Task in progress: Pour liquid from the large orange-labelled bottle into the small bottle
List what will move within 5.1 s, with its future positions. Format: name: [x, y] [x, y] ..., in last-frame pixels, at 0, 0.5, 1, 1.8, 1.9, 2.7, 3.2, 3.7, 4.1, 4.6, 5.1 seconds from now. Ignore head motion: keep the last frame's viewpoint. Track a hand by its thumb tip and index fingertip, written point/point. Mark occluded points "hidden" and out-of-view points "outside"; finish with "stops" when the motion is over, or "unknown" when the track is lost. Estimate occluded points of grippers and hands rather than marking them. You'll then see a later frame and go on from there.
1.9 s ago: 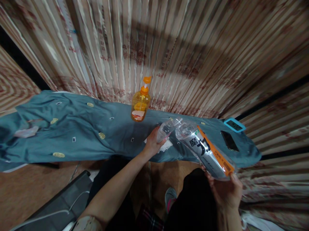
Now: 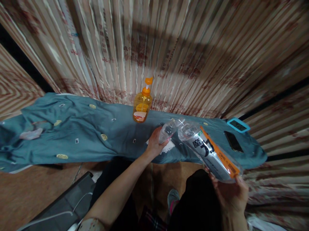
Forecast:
large clear bottle with orange and silver label: [210, 152] [210, 152] [210, 152] [210, 151] [210, 152] [209, 151] [206, 150] [200, 148] [204, 150] [205, 157] [205, 160]
right hand: [236, 173]/[223, 159] [236, 173]/[223, 159] [236, 174]/[223, 158] [237, 174]/[224, 161] [237, 174]/[223, 163] [236, 173]/[222, 157] [234, 171]/[220, 159] [225, 165]/[212, 156] [229, 168]/[213, 155] [231, 180]/[217, 165] [231, 181]/[216, 168]

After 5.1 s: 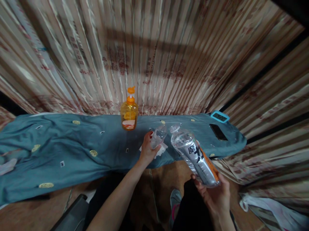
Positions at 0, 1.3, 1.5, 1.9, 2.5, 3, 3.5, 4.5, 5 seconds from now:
right hand: [218, 172]/[205, 162] [215, 169]/[205, 162] [216, 171]/[208, 164] [211, 172]/[202, 165] [211, 176]/[202, 166] [212, 178]/[204, 167] [216, 184]/[207, 170] [214, 184]/[209, 171] [214, 182]/[207, 167]

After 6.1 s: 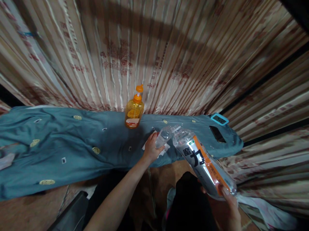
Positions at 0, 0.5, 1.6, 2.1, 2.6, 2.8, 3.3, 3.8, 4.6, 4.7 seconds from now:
large clear bottle with orange and silver label: [202, 163] [203, 163] [204, 160] [204, 159] [204, 158] [204, 158] [205, 157] [205, 156] [204, 159] [204, 159]
right hand: [221, 185]/[214, 172] [221, 185]/[216, 171] [223, 183]/[217, 168] [223, 181]/[217, 166] [223, 181]/[218, 164] [223, 179]/[218, 164] [225, 177]/[220, 163] [225, 175]/[218, 163] [223, 181]/[218, 166] [223, 181]/[218, 165]

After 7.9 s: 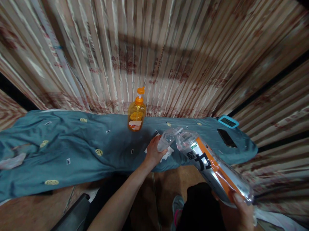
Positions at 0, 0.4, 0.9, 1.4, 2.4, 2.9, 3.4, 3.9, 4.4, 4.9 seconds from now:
right hand: [231, 190]/[230, 174] [230, 189]/[229, 178] [231, 191]/[231, 177] [230, 189]/[228, 173] [227, 188]/[222, 172] [233, 195]/[225, 177] [231, 193]/[226, 175] [232, 195]/[228, 177] [233, 194]/[227, 182] [232, 194]/[227, 180]

